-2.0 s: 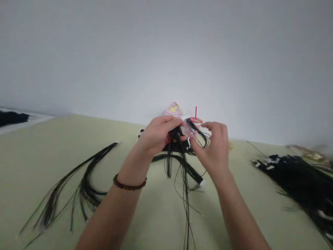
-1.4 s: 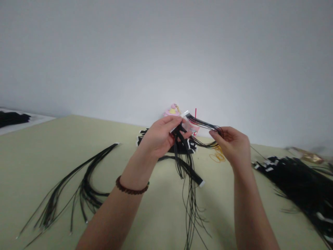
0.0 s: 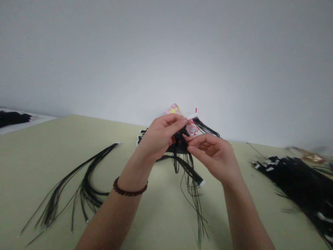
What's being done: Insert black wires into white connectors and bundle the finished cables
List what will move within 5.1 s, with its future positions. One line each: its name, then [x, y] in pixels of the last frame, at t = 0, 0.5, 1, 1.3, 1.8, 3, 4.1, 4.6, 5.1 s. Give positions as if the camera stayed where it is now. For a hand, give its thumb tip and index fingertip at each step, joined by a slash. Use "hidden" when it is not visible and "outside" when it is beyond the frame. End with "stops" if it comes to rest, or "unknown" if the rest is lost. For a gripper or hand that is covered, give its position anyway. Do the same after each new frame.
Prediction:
black wire harness with white connectors: [184, 138] [185, 137] [182, 136] [181, 134] [180, 135] [182, 137] [168, 131] [172, 130] [179, 133]
left hand: [191, 119]/[190, 124] [192, 122]/[191, 126] [187, 116]/[189, 120] [180, 116]/[183, 120] [181, 119]/[182, 124] [188, 126]/[188, 132] [165, 110]/[169, 114] [170, 111]/[174, 112] [183, 115]/[185, 117]
right hand: [188, 148]/[190, 147] [192, 148]/[195, 150] [253, 153]/[245, 155] outside [198, 146]/[196, 159] [193, 140]/[193, 151] [204, 139]/[202, 143] [209, 133]/[210, 135] [196, 143]/[196, 146]

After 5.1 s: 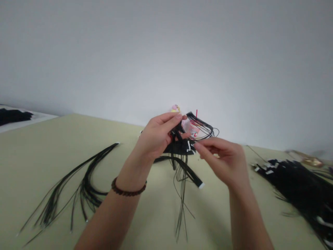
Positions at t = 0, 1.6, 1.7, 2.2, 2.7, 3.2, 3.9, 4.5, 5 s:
black wire harness with white connectors: [180, 134] [179, 136] [179, 136] [183, 139] [183, 140] [182, 140] [184, 141] [180, 137] [181, 136]
left hand: [184, 116]/[186, 119] [180, 118]/[182, 122] [181, 119]/[183, 124] [187, 123]/[189, 128] [189, 125]/[190, 132] [189, 125]/[190, 131] [192, 128]/[193, 134] [182, 120]/[185, 125] [182, 116]/[186, 120]

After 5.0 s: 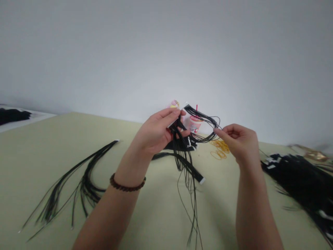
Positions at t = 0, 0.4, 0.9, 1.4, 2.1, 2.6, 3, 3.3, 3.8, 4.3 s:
black wire harness with white connectors: [179, 132] [182, 131] [182, 131] [185, 128] [190, 130] [186, 135] [186, 137] [184, 135] [173, 128] [174, 130]
left hand: [180, 111]/[184, 115] [184, 111]/[187, 115] [189, 110]/[191, 113] [190, 110]/[189, 112] [193, 116]/[196, 114] [194, 118]/[196, 123] [196, 122]/[197, 127] [190, 119]/[190, 124] [173, 111]/[174, 116] [175, 113]/[178, 118]
right hand: [212, 130]/[219, 134] [203, 136]/[204, 138] [186, 139]/[183, 142] [191, 137]/[185, 138] [194, 136]/[187, 134] [190, 136]/[187, 138] [192, 141]/[191, 137] [191, 144]/[189, 139] [257, 143]/[255, 156] unknown

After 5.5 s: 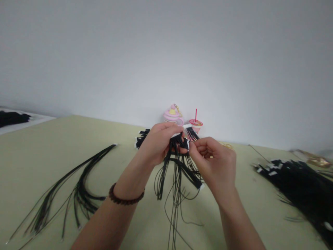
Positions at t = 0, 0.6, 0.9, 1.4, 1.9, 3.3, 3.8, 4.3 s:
black wire harness with white connectors: [178, 144] [178, 144] [178, 144] [178, 143] [178, 144] [175, 137] [178, 138] [179, 140]
left hand: [185, 129]/[185, 136] [185, 129]/[185, 135] [185, 130]/[185, 137] [184, 129]/[184, 135] [186, 130]/[186, 135] [176, 118]/[179, 125] [182, 121]/[182, 127] [186, 124]/[186, 130]
right hand: [193, 144]/[193, 150] [195, 143]/[193, 150] [192, 144]/[191, 151] [192, 142]/[189, 146] [194, 141]/[192, 149] [208, 135]/[213, 133] [180, 148]/[177, 148] [183, 147]/[182, 150]

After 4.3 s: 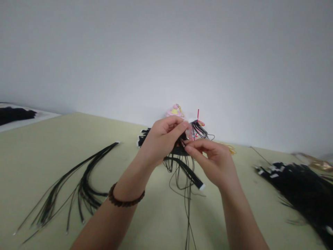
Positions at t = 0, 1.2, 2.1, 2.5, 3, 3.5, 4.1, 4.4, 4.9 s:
black wire harness with white connectors: [184, 140] [173, 133] [183, 146] [183, 147] [184, 148] [185, 148] stops
left hand: [190, 124]/[190, 130] [175, 115]/[174, 123] [190, 129]/[191, 138] [192, 130]/[192, 138] [193, 132]/[192, 139] [194, 133]/[194, 141] [194, 135]/[195, 143] stops
right hand: [187, 147]/[186, 150] outside/[317, 140] [200, 145]/[198, 157] [200, 147]/[198, 158] [201, 146]/[198, 158] [200, 146]/[198, 158] [197, 145]/[195, 156] [199, 144]/[198, 155] [198, 144]/[194, 152]

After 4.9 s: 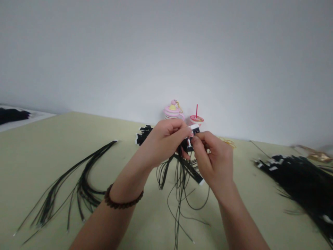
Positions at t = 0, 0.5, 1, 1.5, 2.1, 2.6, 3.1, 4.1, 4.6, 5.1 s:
black wire harness with white connectors: [184, 145] [169, 133] [164, 130] [173, 133] [177, 134] [180, 135] [181, 134] [179, 137] [173, 132] [176, 133]
left hand: [193, 131]/[191, 140] [174, 115]/[174, 122] [165, 110]/[165, 116] [177, 114]/[179, 121] [181, 113]/[182, 121] [182, 116]/[182, 123] [183, 115]/[184, 123] [182, 117]/[184, 123] [174, 111]/[175, 119] [178, 113]/[178, 121]
right hand: [195, 139]/[191, 148] [201, 138]/[203, 140] [197, 138]/[202, 135] [215, 129]/[223, 127] [186, 146]/[186, 148] [188, 146]/[185, 151] [185, 144]/[180, 143] [220, 152]/[217, 160] unknown

